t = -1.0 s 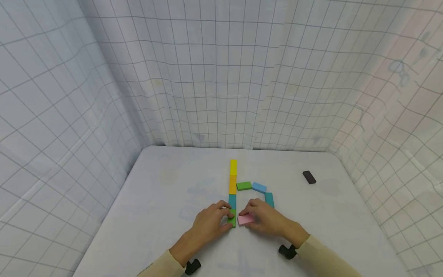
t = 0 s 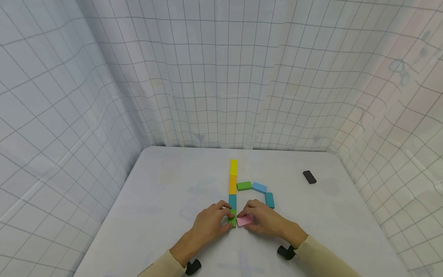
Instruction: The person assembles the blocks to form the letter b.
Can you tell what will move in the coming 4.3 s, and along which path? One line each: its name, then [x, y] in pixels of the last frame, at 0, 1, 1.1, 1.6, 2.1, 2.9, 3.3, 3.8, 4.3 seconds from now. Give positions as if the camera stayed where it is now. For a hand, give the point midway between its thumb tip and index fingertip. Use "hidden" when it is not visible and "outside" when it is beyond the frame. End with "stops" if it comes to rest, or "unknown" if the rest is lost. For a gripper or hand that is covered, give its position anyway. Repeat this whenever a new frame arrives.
right hand: [234, 222] [239, 216] [240, 214] [253, 203] [266, 193] [282, 181] [290, 178] [301, 177] [302, 178]

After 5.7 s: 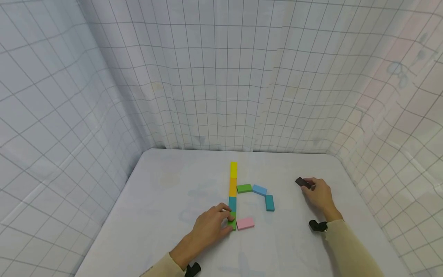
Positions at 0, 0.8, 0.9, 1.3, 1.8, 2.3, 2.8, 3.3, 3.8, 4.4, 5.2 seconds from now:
black block: [304, 183] [295, 188] [295, 189] [292, 189] [287, 191] [282, 195] [276, 200] [273, 204] [270, 206] [267, 211] [262, 217]
right hand: [296, 183] [288, 189] [287, 189] [285, 190] [280, 192] [275, 196] [269, 201] [266, 205] [263, 207] [259, 212] [254, 217]

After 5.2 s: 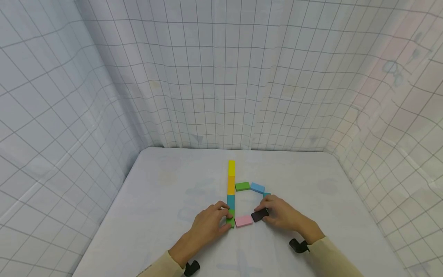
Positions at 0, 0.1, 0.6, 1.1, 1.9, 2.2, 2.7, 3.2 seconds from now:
right hand: [252, 215] [252, 215] [251, 213] [257, 198] [255, 198] [259, 199] stops

